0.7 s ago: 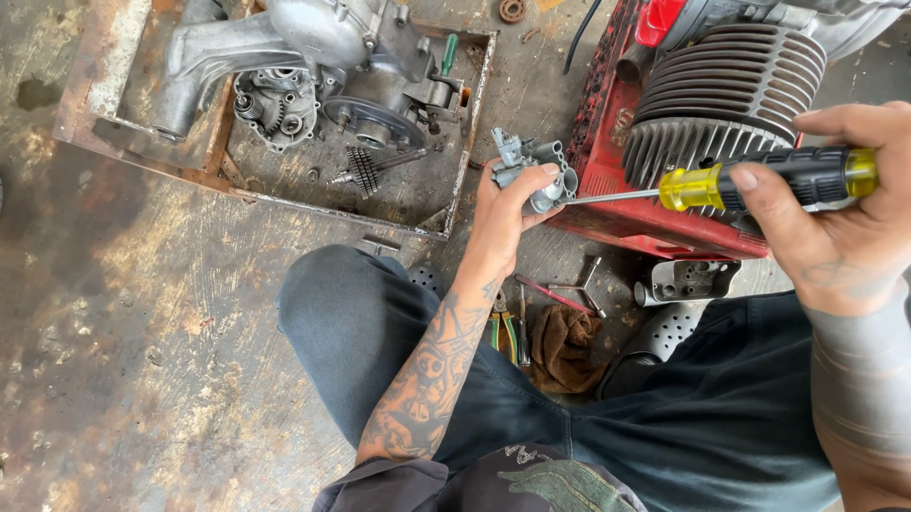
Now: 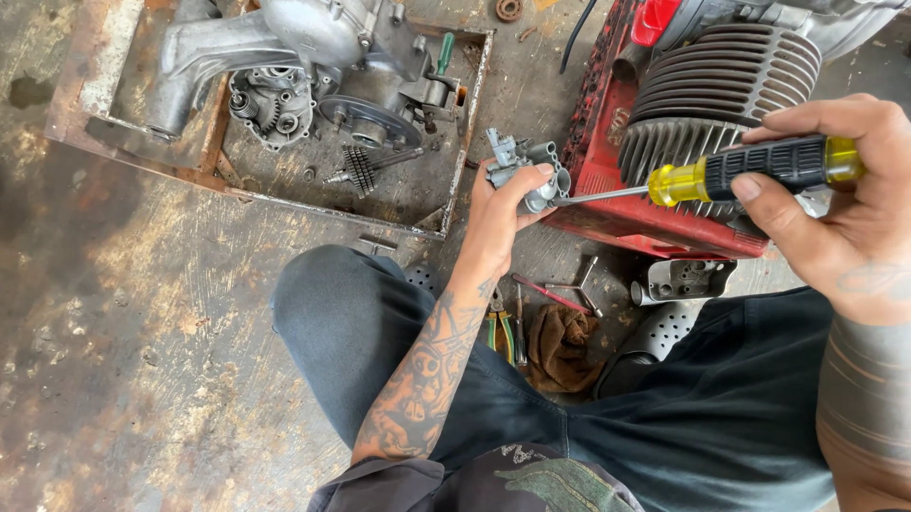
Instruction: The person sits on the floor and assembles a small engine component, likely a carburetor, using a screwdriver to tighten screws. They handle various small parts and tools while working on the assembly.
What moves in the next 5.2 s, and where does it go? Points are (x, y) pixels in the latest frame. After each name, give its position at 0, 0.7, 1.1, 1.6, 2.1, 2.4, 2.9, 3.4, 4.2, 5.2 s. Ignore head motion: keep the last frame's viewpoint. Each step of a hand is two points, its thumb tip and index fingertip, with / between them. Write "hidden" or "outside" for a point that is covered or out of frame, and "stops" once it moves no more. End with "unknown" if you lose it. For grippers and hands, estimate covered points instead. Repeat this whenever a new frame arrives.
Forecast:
grey metal carburetor: (530, 172) (522, 170) (523, 170) (523, 167) (522, 166) (522, 168) (511, 166) (502, 168) (503, 169) (508, 175)
yellow and black screwdriver: (700, 181) (685, 180) (693, 215) (683, 245) (665, 263) (655, 264) (636, 270) (621, 275) (615, 281) (623, 267)
left hand: (538, 171)/(529, 161) (532, 173)/(520, 159) (530, 177)/(524, 159) (542, 177)/(523, 144) (552, 200)/(524, 137) (547, 205)/(519, 132) (533, 201)/(502, 125) (524, 202)/(492, 128) (521, 198)/(494, 133) (526, 203)/(499, 137)
right hand: (750, 184)/(794, 113) (722, 192)/(773, 130) (741, 245)/(764, 190) (721, 264)/(720, 221) (702, 282)/(679, 251) (693, 282)/(669, 253) (670, 287)/(648, 260) (647, 302)/(627, 268) (635, 330)/(636, 267) (636, 298)/(639, 252)

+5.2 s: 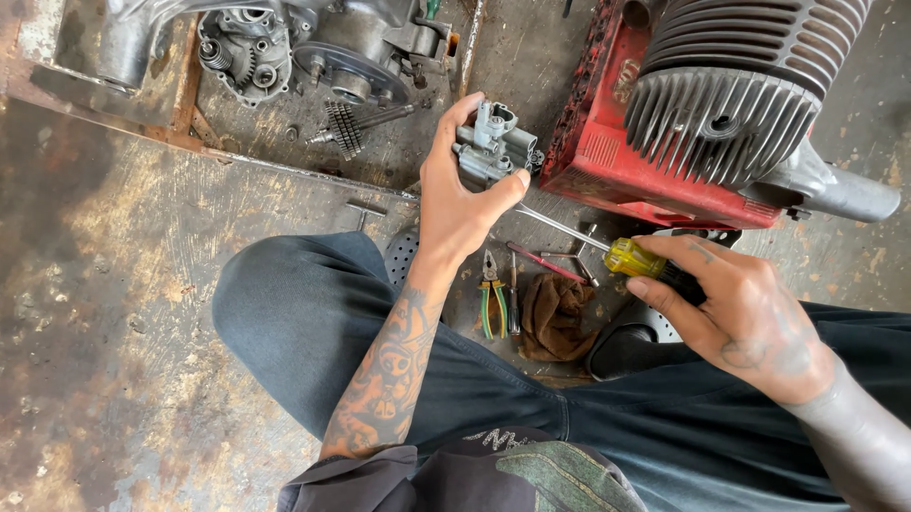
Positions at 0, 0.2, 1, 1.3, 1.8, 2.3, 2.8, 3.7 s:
grey metal carburetor: (495, 146) (496, 149) (474, 143) (452, 148) (431, 152) (412, 159) (416, 162) (485, 198)
yellow and black screwdriver: (626, 257) (625, 259) (638, 229) (609, 230) (529, 220) (523, 228) (528, 226) hidden
left hand: (516, 181)/(486, 100) (515, 184)/(486, 102) (429, 131)/(447, 103) (398, 131)/(431, 108) (365, 125)/(404, 115) (360, 132)/(404, 112) (362, 134)/(406, 121) (445, 134)/(497, 160)
right hand: (640, 293)/(646, 241) (639, 293)/(640, 247) (664, 249)/(643, 225) (637, 239)/(607, 229) (535, 236)/(534, 212) (532, 239)/(526, 223) (536, 238)/(530, 214) (544, 153)/(501, 146)

